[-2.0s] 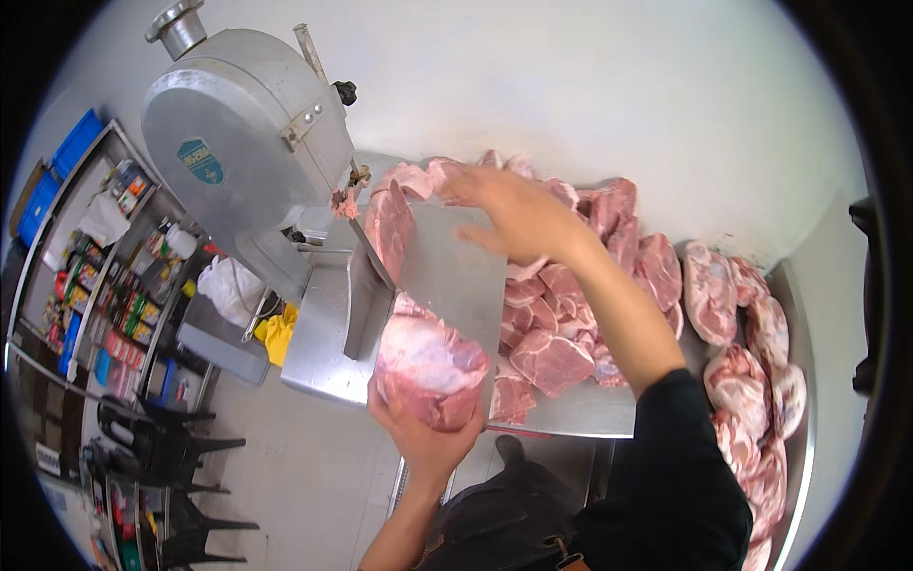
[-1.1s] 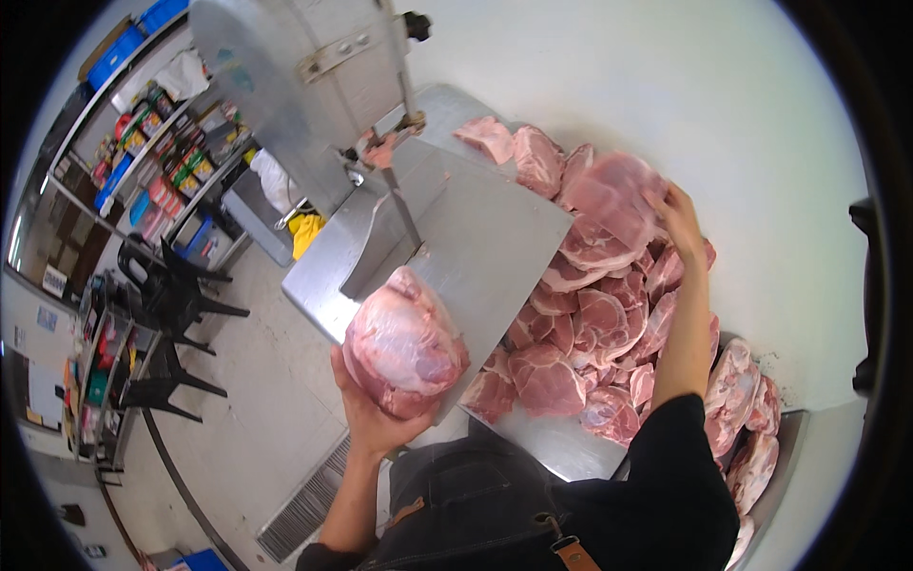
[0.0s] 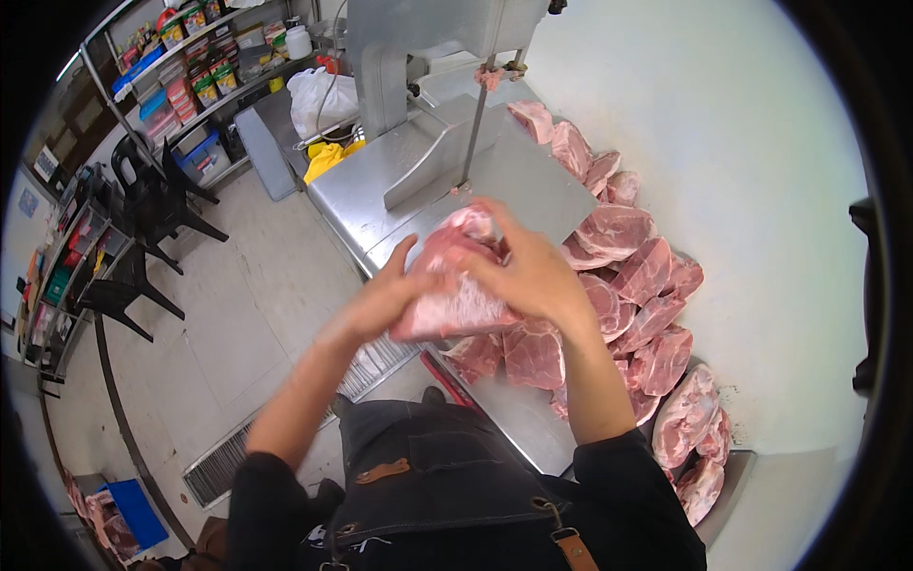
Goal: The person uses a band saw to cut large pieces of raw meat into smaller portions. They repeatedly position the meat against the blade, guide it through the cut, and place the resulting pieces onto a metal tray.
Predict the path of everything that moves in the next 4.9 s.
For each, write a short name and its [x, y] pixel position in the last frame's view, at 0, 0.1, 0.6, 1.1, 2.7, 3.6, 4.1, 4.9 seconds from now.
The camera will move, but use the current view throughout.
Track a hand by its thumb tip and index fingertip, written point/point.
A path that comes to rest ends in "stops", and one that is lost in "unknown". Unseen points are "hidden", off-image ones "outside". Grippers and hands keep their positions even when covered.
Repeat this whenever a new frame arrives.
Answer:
bone-in pork chunk: [454, 278] [462, 281] [461, 282] [446, 244] [471, 213] [532, 165] [538, 160] [441, 244]
left hand: [449, 280]/[425, 241] [452, 263]/[431, 225] [474, 345]/[414, 291] [410, 248]/[405, 210] [273, 387]/[264, 352] [271, 388]/[267, 369] [276, 390]/[275, 382] [272, 383]/[260, 354]
right hand: [457, 257]/[486, 204] [478, 248]/[505, 212] [500, 259]/[517, 223] [464, 295]/[512, 260] [481, 259]/[503, 249] [548, 196]/[564, 197] [553, 156]/[592, 156] [446, 242]/[501, 235]

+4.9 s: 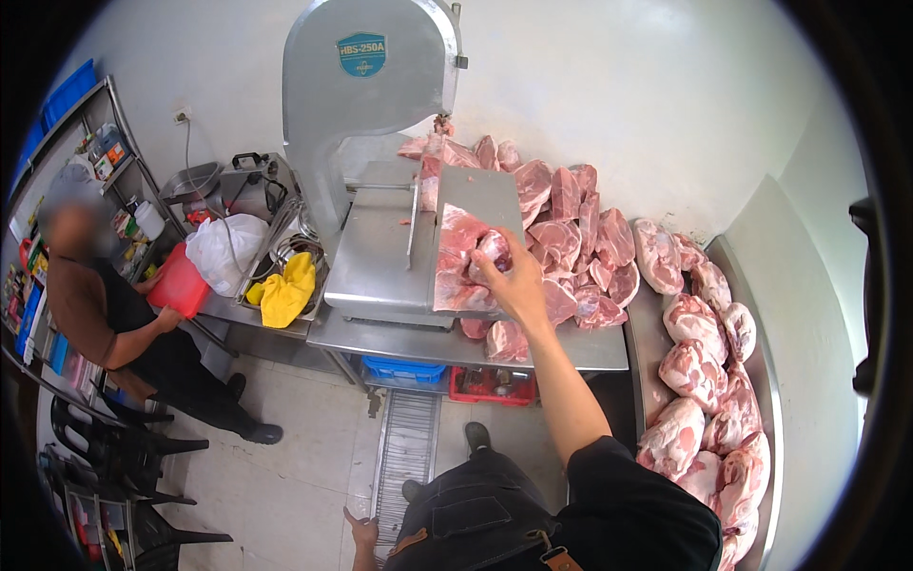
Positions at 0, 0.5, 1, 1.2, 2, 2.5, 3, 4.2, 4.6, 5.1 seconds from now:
bone-in pork chunk: [468, 261] [442, 265] [432, 275] [439, 264] [442, 244] [445, 222] [447, 201] [486, 191] [485, 253] [433, 253]
left hand: [371, 517]/[339, 505] [375, 530]/[340, 520] [376, 527]/[351, 514] [374, 524]/[347, 513] [378, 524]/[343, 508] [374, 511]/[339, 493] [379, 511]/[349, 495] [395, 528]/[365, 516] [391, 500]/[355, 482] [401, 456]/[363, 425]
right hand: [476, 254]/[498, 228] [456, 262]/[482, 235] [442, 269]/[468, 240] [443, 257]/[466, 232] [468, 263]/[477, 247] [470, 236]/[476, 224] [472, 212]/[475, 206] [478, 180]/[489, 163] [481, 246]/[500, 222] [427, 247]/[452, 219]

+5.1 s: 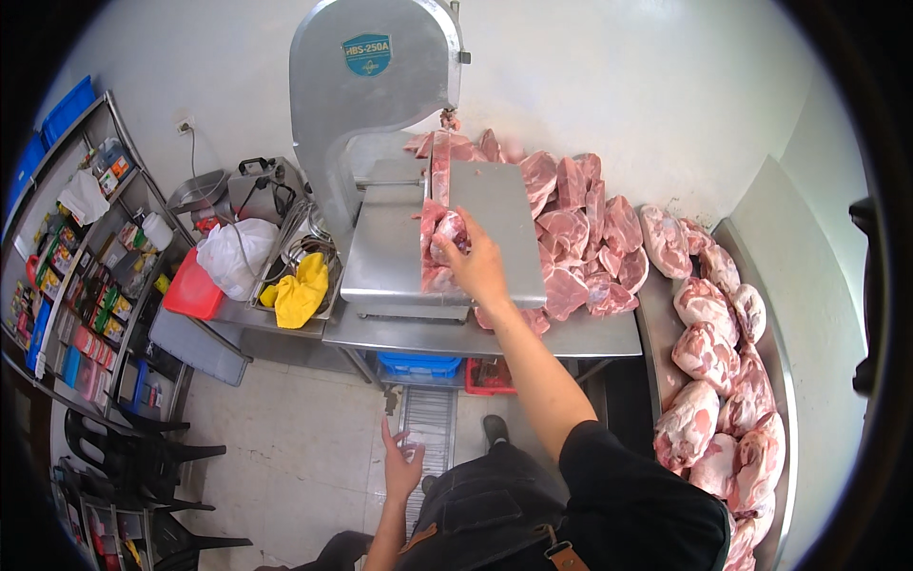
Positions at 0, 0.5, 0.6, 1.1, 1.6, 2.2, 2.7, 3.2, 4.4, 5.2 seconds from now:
bone-in pork chunk: [444, 246] [441, 249] [445, 246] [448, 227] stops
thick fat-edged pork slab: [595, 214] [595, 214] [595, 214] [595, 214] [595, 214] [595, 214] [588, 210] [629, 250] [516, 275] [507, 256]
left hand: [420, 451]/[381, 422] [390, 511]/[353, 491] [388, 506]/[352, 488] [381, 513]/[347, 496] [407, 507]/[366, 492] [438, 497]/[396, 489] [438, 504]/[394, 500] [444, 498]/[404, 487] [395, 521]/[359, 504] [403, 517]/[369, 495]
right hand: [438, 240]/[459, 212] [464, 259]/[467, 251] [463, 258]/[467, 248] [556, 326]/[561, 322] [523, 313]/[533, 294] [562, 205]/[583, 192] [580, 199]/[602, 191] [641, 245]/[636, 243] [515, 294]/[539, 282] [507, 275]/[528, 263]

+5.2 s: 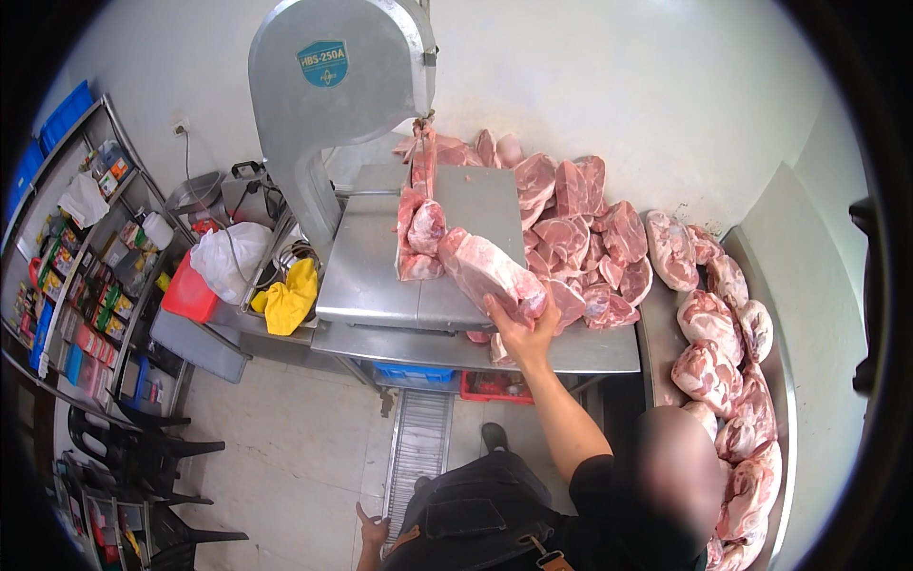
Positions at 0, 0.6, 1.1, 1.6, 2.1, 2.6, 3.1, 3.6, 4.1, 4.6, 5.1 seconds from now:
bone-in pork chunk: [421, 236] [421, 236] [421, 236] [421, 236] [421, 236] [421, 236] [421, 236] [421, 236] [421, 236] [421, 236] [431, 183]
thick fat-edged pork slab: [492, 276] [492, 265] [493, 254] [491, 241] [490, 223] [478, 188] [498, 386] [437, 485] [468, 504] [474, 482] [493, 487]
small pork end piece: hidden hidden hidden hidden hidden hidden [443, 165] [443, 165] [497, 136] [514, 151] [514, 151]
left hand: [390, 521]/[358, 498] [390, 516]/[354, 499] [391, 513]/[356, 496] [395, 511]/[362, 488] [398, 509]/[364, 489] [392, 514]/[355, 498] [466, 432]/[417, 375] [416, 482]/[415, 453] [450, 522]/[442, 492] [468, 504]/[454, 478] [484, 515]/[461, 488]
right hand: [490, 297]/[514, 284] [489, 285]/[513, 274] [490, 272]/[513, 259] [488, 258]/[509, 237] [480, 239]/[503, 225] [475, 197]/[497, 187] [520, 395]/[532, 355] [460, 174]/[459, 144] [492, 140]/[490, 120] [433, 185]/[405, 150] [422, 196]/[391, 166]

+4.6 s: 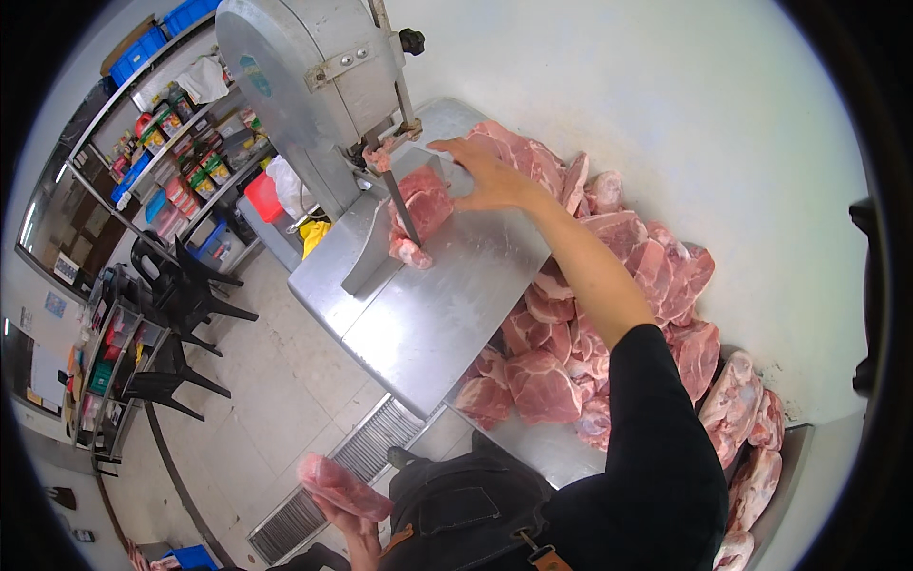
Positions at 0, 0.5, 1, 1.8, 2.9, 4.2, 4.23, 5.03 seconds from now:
bone-in pork chunk: [421, 210] [421, 209] [428, 198] [546, 193] [481, 254] [672, 360] [680, 368] [696, 348]
thick fat-edged pork slab: [344, 487] [364, 500] [372, 501] [413, 467] [365, 474] [475, 441] [485, 439] [619, 419]
left hand: [311, 498]/[325, 473] [325, 513]/[335, 483] [332, 514]/[338, 479] [374, 471]/[392, 442] [329, 473]/[351, 448] [432, 433]/[442, 418] [446, 427]/[457, 413] [609, 412]/[618, 388]
right hand: [455, 203]/[434, 151] [444, 209]/[420, 164] [454, 202]/[426, 160] [559, 199]/[568, 163] [486, 269]/[520, 242] [678, 358]/[684, 355] [684, 369]/[688, 366] [627, 423]/[651, 423]

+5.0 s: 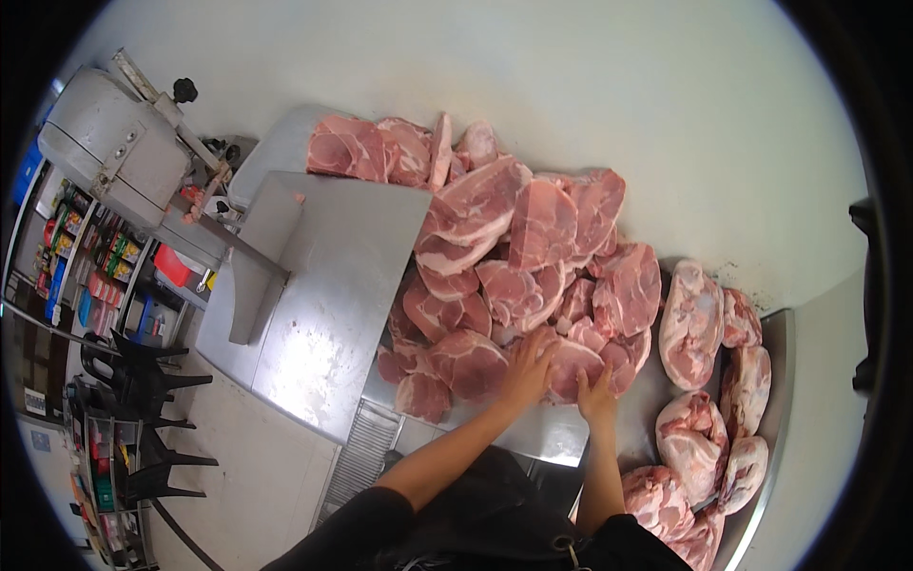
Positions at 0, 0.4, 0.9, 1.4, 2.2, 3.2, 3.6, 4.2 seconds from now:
thick fat-edged pork slab: [571, 370] [542, 356] [542, 356] [542, 356] hidden hidden hidden hidden
pork slice: [404, 151] [404, 151] [401, 166] [421, 152] [624, 352] stops
pork slice: [347, 148] [347, 148] [340, 152] [398, 98] [646, 297] stops
whole pork leg: [690, 324] [690, 324] [690, 324] [690, 324] [690, 324] [679, 322] [664, 331] [660, 332]
left hand: [557, 366]/[558, 339] [399, 477]/[385, 452] [399, 552]/[376, 559] [384, 513]/[362, 505] [387, 451]/[391, 432] [688, 305]/[687, 269] [710, 299]/[690, 265] [678, 360]/[655, 336]
right hand: [581, 371]/[608, 362] [388, 159]/[412, 126] [356, 152]/[359, 151] [425, 112]/[418, 122] [522, 477]/[527, 471] [661, 397]/[644, 393] [691, 376]/[671, 365] [717, 314]/[702, 325]

